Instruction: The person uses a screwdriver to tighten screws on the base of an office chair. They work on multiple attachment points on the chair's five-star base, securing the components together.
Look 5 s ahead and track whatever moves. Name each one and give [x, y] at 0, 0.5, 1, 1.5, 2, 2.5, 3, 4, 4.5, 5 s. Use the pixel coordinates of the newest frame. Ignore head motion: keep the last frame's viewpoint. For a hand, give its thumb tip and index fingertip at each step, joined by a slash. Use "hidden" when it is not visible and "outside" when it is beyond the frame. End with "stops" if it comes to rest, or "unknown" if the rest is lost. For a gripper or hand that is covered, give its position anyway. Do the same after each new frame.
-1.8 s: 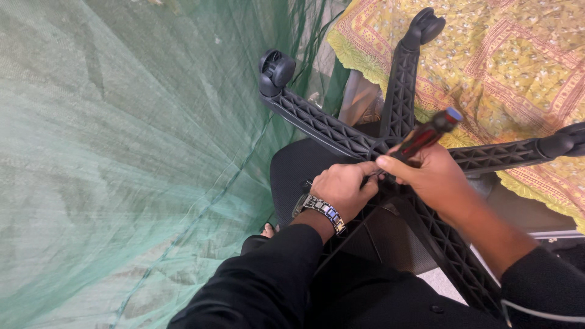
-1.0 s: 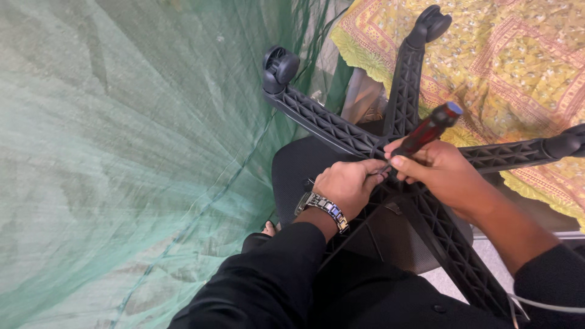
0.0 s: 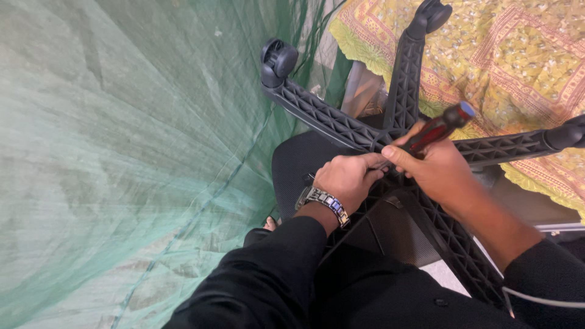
right hand: [387, 150]/[394, 150] [385, 157]/[387, 157] [393, 154]/[387, 150] [401, 156]/[390, 154] [400, 156]/[390, 151] [392, 159]/[388, 152] [388, 155]/[392, 158] [400, 160]/[389, 151] [394, 158]/[386, 151] [386, 156]/[389, 155]

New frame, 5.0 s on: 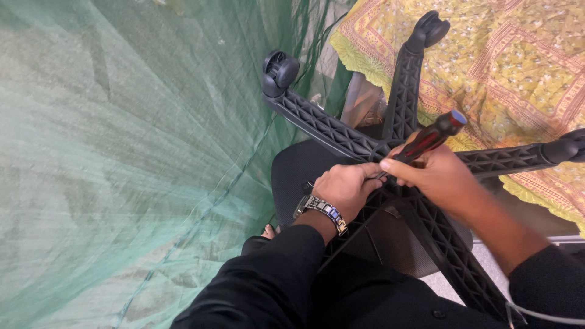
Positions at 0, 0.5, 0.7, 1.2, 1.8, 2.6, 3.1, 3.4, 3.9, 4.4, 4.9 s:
right hand: [385, 165]/[388, 163] [386, 164]/[387, 162] [399, 166]/[388, 158] [388, 165]/[388, 162] [397, 166]/[387, 156] [400, 164]/[389, 154] [396, 164]/[385, 158] [397, 165]/[386, 152] [395, 163]/[384, 159] [393, 164]/[385, 158] [386, 163]/[386, 162]

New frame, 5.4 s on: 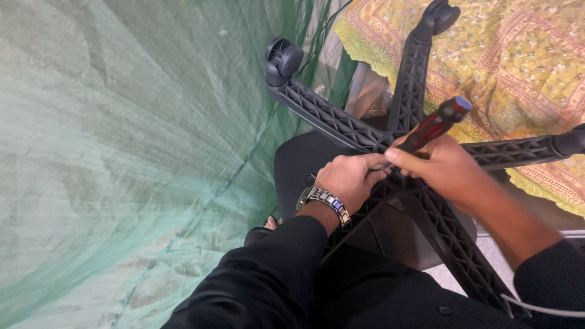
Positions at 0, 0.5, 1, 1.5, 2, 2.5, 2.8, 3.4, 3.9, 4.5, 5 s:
right hand: [388, 156]/[387, 158] [403, 157]/[394, 148] [400, 160]/[391, 154] [389, 160]/[391, 155] [389, 159]/[387, 157] [394, 163]/[392, 155] [387, 156]/[397, 154] [391, 161]/[390, 154] [404, 158]/[394, 146] [392, 161]/[392, 156] [390, 161]/[390, 160]

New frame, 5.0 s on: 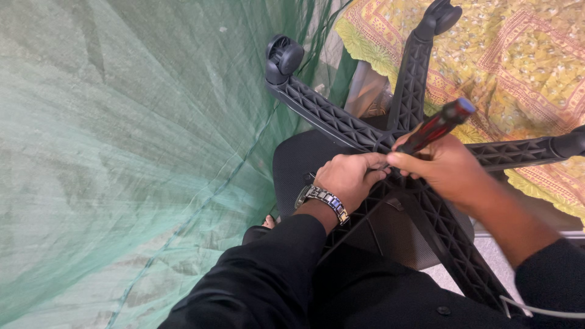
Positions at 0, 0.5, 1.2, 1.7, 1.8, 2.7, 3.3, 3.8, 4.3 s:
right hand: [391, 161]/[391, 159] [391, 158]/[394, 159] [404, 156]/[393, 146] [402, 157]/[392, 146] [403, 157]/[392, 149] [399, 160]/[389, 154] [390, 156]/[394, 153] [386, 164]/[386, 156] [396, 163]/[388, 155]

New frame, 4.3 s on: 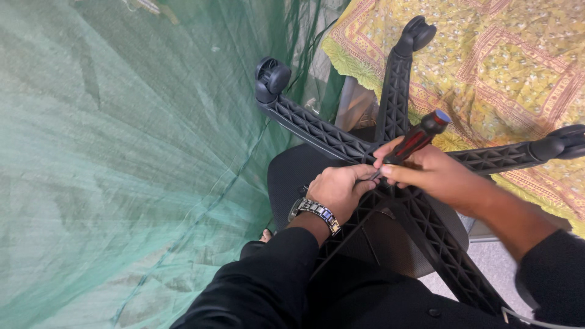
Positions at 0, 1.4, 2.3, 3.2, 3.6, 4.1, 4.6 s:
red and black screwdriver: [409, 143] [414, 146] [488, 159] [444, 167] [449, 167] [463, 189] [459, 192]
black five-star chair base: [390, 167] [391, 168] [395, 165] [394, 155] [401, 146] [395, 135] [383, 134]
left hand: [375, 183]/[377, 170] [377, 184]/[380, 170] [371, 221]/[377, 183] [378, 220]/[359, 171] [389, 226]/[364, 177] [405, 234]/[358, 193] [408, 226]/[379, 219]
right hand: [385, 172]/[378, 165] [387, 172]/[379, 165] [453, 165]/[446, 164] [413, 172]/[407, 164] [416, 173]/[414, 165] [430, 180]/[425, 170] [425, 184]/[419, 171]

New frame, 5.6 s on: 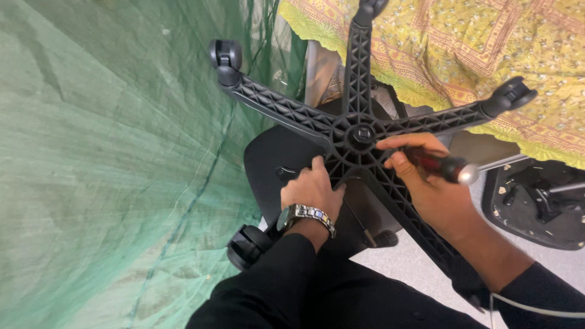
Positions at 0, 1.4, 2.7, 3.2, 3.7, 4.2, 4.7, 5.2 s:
red and black screwdriver: [425, 160] [370, 128] [357, 128] [358, 135] [357, 134] [354, 129] [350, 135] [355, 135]
left hand: [344, 186]/[316, 163] [338, 173]/[333, 154] [346, 163]/[339, 153] [348, 166]/[342, 157] [350, 166]/[340, 160] [348, 163]/[341, 160] [348, 167]/[341, 163] [349, 168]/[344, 162]
right hand: [393, 159]/[389, 147] [351, 144]/[348, 139] [345, 156]/[338, 146] [342, 163]/[338, 153] [346, 165]/[333, 147] [343, 161]/[333, 152] [340, 163]/[338, 148] [346, 164]/[333, 152]

